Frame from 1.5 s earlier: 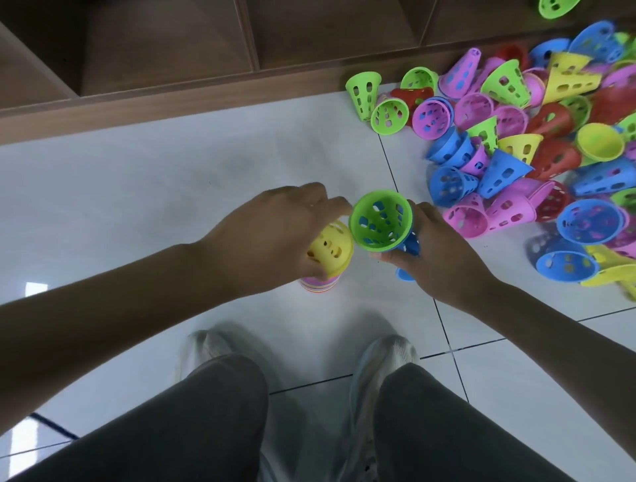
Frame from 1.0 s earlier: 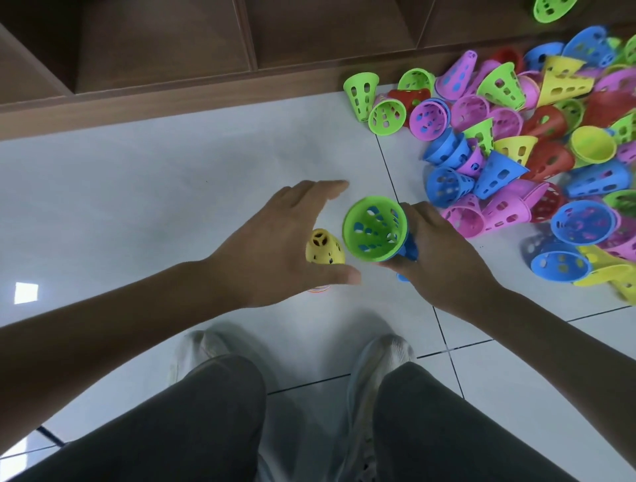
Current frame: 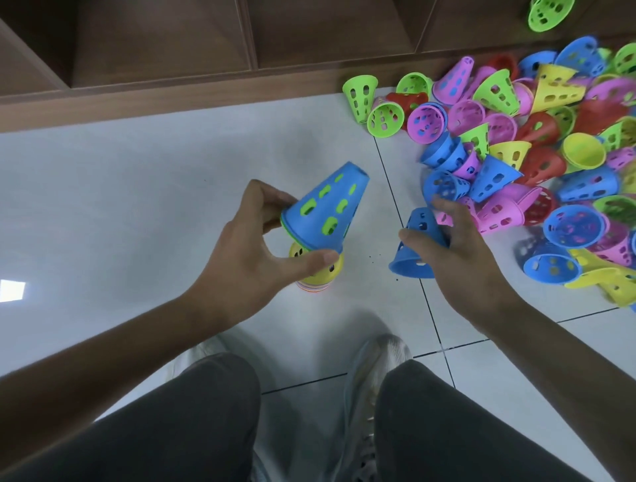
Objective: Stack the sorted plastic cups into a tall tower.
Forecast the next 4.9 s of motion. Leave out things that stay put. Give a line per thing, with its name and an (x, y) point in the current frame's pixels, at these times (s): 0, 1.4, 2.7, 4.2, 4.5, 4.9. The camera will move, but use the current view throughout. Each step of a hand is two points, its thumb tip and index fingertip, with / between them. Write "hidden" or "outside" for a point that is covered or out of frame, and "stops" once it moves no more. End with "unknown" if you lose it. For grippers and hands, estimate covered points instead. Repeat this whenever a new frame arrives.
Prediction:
blue perforated cup: (419, 244) (325, 216) (344, 181) stops
green perforated cup: (360, 95) (360, 95) (360, 95) (368, 106) (345, 117) (331, 110)
pink cup with green cup nested inside: (385, 117) (385, 117) (385, 117) (386, 107) (370, 109) (364, 96)
red perforated cup: (406, 102) (406, 102) (406, 102) (406, 102) (410, 107) (420, 78)
nested red, blue and pink cups: (426, 123) (426, 123) (426, 123) hidden hidden (426, 104)
left hand: (335, 257)/(294, 210) (262, 260)/(258, 213) (321, 31)/(313, 24) (379, 116)/(381, 97) (363, 107)/(348, 103) (350, 97)/(334, 101)
right hand: (403, 228)/(427, 200) (313, 248)/(321, 194) (461, 134)/(471, 80) (398, 106)/(424, 101) (398, 122)/(432, 105) (401, 95)/(425, 92)

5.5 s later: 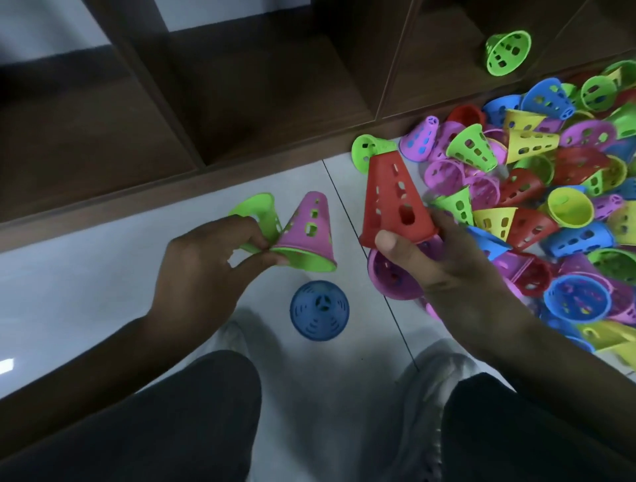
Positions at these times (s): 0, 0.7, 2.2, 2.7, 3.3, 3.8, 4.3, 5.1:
green perforated cup: (255, 219) (285, 233) (275, 258) (313, 300) (317, 320) (317, 320) hidden hidden
pink cup with green cup nested inside: (307, 235) (326, 272) (324, 320) (324, 320) hidden hidden hidden hidden
red perforated cup: (395, 202) (406, 196) (396, 264) (412, 274) (377, 306) (315, 262) (322, 313) (327, 348)
nested red, blue and pink cups: (400, 270) (405, 268) (395, 338) (402, 348) (415, 355) (386, 341) (401, 328) (359, 254)
left hand: (288, 252)/(265, 250) (291, 278)/(283, 272) (301, 298)/(277, 221) (333, 293)/(317, 262) (374, 312)/(354, 256) (314, 263)/(310, 259) (346, 338)/(331, 282) (364, 309)/(361, 248)
right hand: (390, 245)/(390, 222) (442, 222)/(361, 224) (381, 314)/(377, 277) (390, 328)/(401, 277) (350, 385)/(380, 285) (415, 307)/(382, 291) (437, 299)/(408, 270) (337, 322)/(391, 185)

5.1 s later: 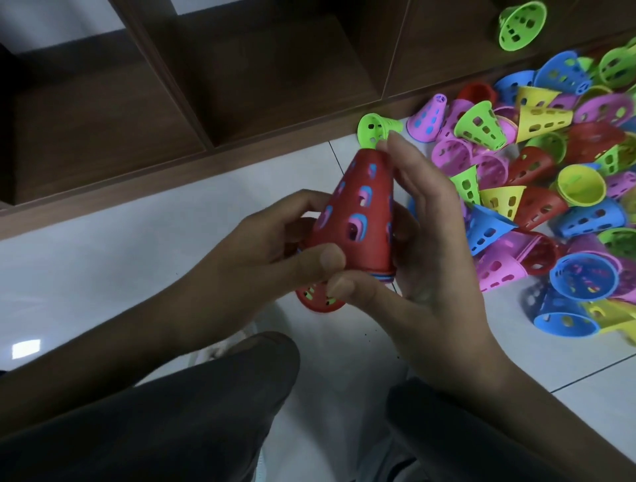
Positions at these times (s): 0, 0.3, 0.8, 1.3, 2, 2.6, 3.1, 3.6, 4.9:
nested red, blue and pink cups: (356, 219) (334, 238) (325, 278) (324, 283) (324, 283) (324, 283) (324, 283) (324, 283) hidden
nested pink and blue cups: (435, 211) (435, 211) (435, 211) (435, 201) (422, 191) (422, 187) (354, 168) (351, 207) (332, 253)
left hand: (351, 253)/(357, 212) (341, 285)/(334, 217) (338, 325)/(332, 248) (302, 229)/(315, 227) (315, 178)/(331, 195) (320, 171)/(337, 190) (333, 138)/(357, 171) (360, 156)/(393, 183) (348, 307)/(335, 196)
right hand: (330, 273)/(384, 148) (375, 245)/(392, 178) (424, 247)/(429, 231) (424, 231)/(442, 186) (408, 218)/(430, 184) (404, 207)/(427, 184) (337, 230)/(354, 128) (329, 269)/(379, 108) (426, 235)/(455, 184)

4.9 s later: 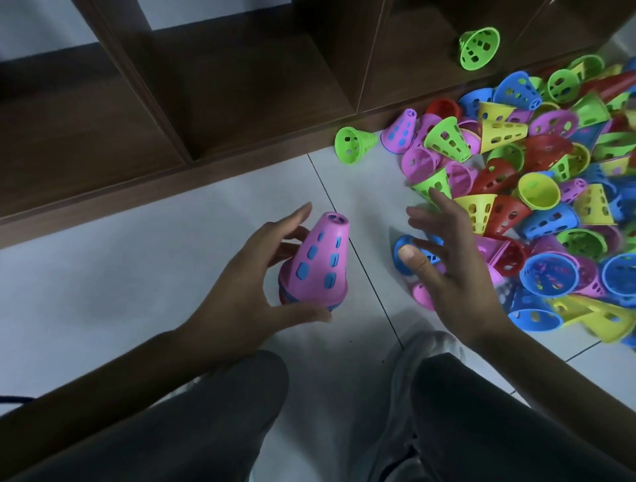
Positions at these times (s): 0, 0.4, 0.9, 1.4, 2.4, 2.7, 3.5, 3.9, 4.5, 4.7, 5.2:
nested pink and blue cups: (316, 263) (312, 287) (313, 292) (313, 292) hidden hidden hidden hidden hidden hidden hidden
blue perforated cup: (412, 253) (412, 253) (410, 255) (382, 240) (329, 278) (362, 262) (411, 229) stops
green perforated cup: (355, 144) (355, 144) (355, 144) (355, 144) (355, 144) (355, 144) (355, 144) (360, 145) (349, 168) (354, 164) (394, 144)
nested pink cups: (491, 250) (491, 250) (491, 250) (491, 250) (491, 250) (491, 250) (491, 250) (491, 250) (472, 243) (467, 242) (465, 243)
tower of multicolored cups: (308, 298) (308, 298) (308, 298) (308, 298) (318, 299) (344, 287) (383, 256) stops
left hand: (333, 314)/(316, 208) (328, 325)/(321, 245) (340, 276)/(345, 227) (345, 239)/(342, 183) (341, 314)/(333, 254) (381, 294)/(366, 242) (386, 187)/(384, 179) (378, 159)/(364, 139) (351, 177)/(350, 142) (361, 177)/(351, 154) (435, 134)/(417, 145)
right hand: (403, 242)/(427, 193) (432, 264)/(448, 232) (400, 284)/(410, 239) (363, 276)/(368, 205) (459, 240)/(460, 218) (507, 256)/(507, 240) (494, 264)/(511, 247) (487, 263)/(517, 240) (472, 254)/(503, 229) (469, 252)/(497, 224) (461, 258)/(485, 229)

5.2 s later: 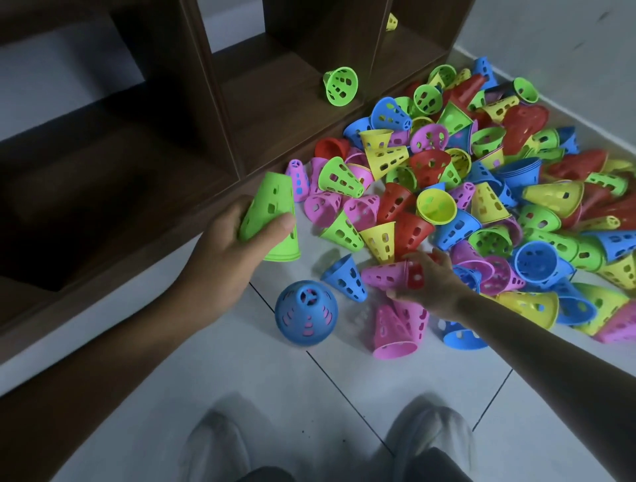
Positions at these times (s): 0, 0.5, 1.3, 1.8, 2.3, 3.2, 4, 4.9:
green perforated cup: (271, 218) (303, 282) hidden hidden hidden hidden hidden hidden
nested pink cups: (388, 276) (411, 259) (312, 302) (308, 309) (308, 309) (308, 309) (308, 309) hidden
blue perforated cup: (345, 277) (345, 277) (345, 277) (345, 277) (345, 277) (350, 266) (273, 220) (306, 311)
pink perforated cup: (394, 334) (394, 334) (394, 334) (394, 334) (392, 334) (391, 319) (390, 296) (337, 214)
pink perforated cup: (414, 318) (414, 318) (414, 318) hidden hidden hidden (429, 356) (379, 213)
left hand: (288, 220)/(284, 223) (324, 300)/(323, 258) (303, 370)/(291, 294) (285, 319)/(290, 266) (302, 242)/(299, 244) (328, 271)/(354, 225) (283, 259)/(282, 229) (305, 335)/(292, 258)
right hand: (387, 296)/(402, 255) (415, 274)/(422, 257) (298, 353)/(323, 271) (367, 340)/(377, 285) (389, 345)/(390, 307) (404, 321)/(398, 300) (410, 303)/(404, 304) (391, 241)/(411, 243)

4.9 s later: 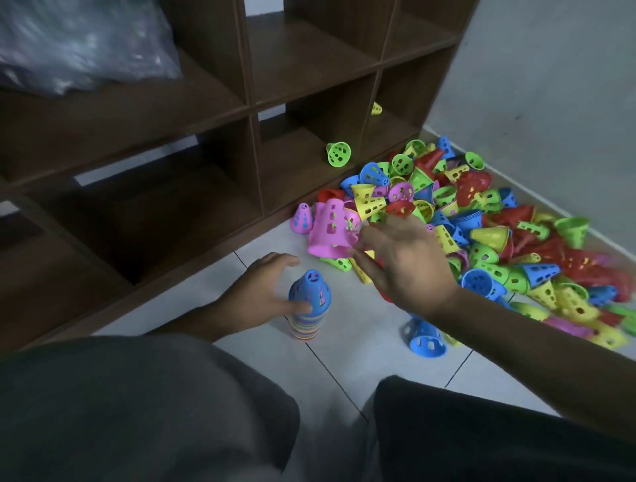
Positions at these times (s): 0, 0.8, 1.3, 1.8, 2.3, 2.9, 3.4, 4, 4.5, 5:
pink perforated cup: (329, 230) (312, 295) (315, 306) (315, 306) hidden hidden hidden hidden hidden hidden
pink perforated cup: (349, 231) (401, 282) (427, 215) (369, 234) (319, 272) (311, 292) (309, 302) (309, 302) (309, 302) hidden
blue perforated cup: (426, 338) (426, 338) (426, 338) (426, 338) (426, 338) (425, 339) (422, 321) (358, 232) (323, 276) (317, 288)
left hand: (309, 307)/(302, 263) (326, 296)/(337, 249) (409, 264)/(422, 147) (380, 249)/(359, 242) (331, 282)/(309, 280) (337, 292)/(331, 264) (355, 249)/(348, 249) (361, 216)/(355, 229) (335, 272)/(331, 264) (330, 299)/(320, 277)
right hand: (356, 245)/(365, 247) (394, 245)/(371, 233) (447, 176)/(426, 158) (425, 227)/(416, 218) (455, 319)/(453, 304) (425, 343)/(424, 323) (410, 333)/(409, 332) (354, 259)/(380, 195) (397, 239)/(396, 230) (456, 289)/(456, 288)

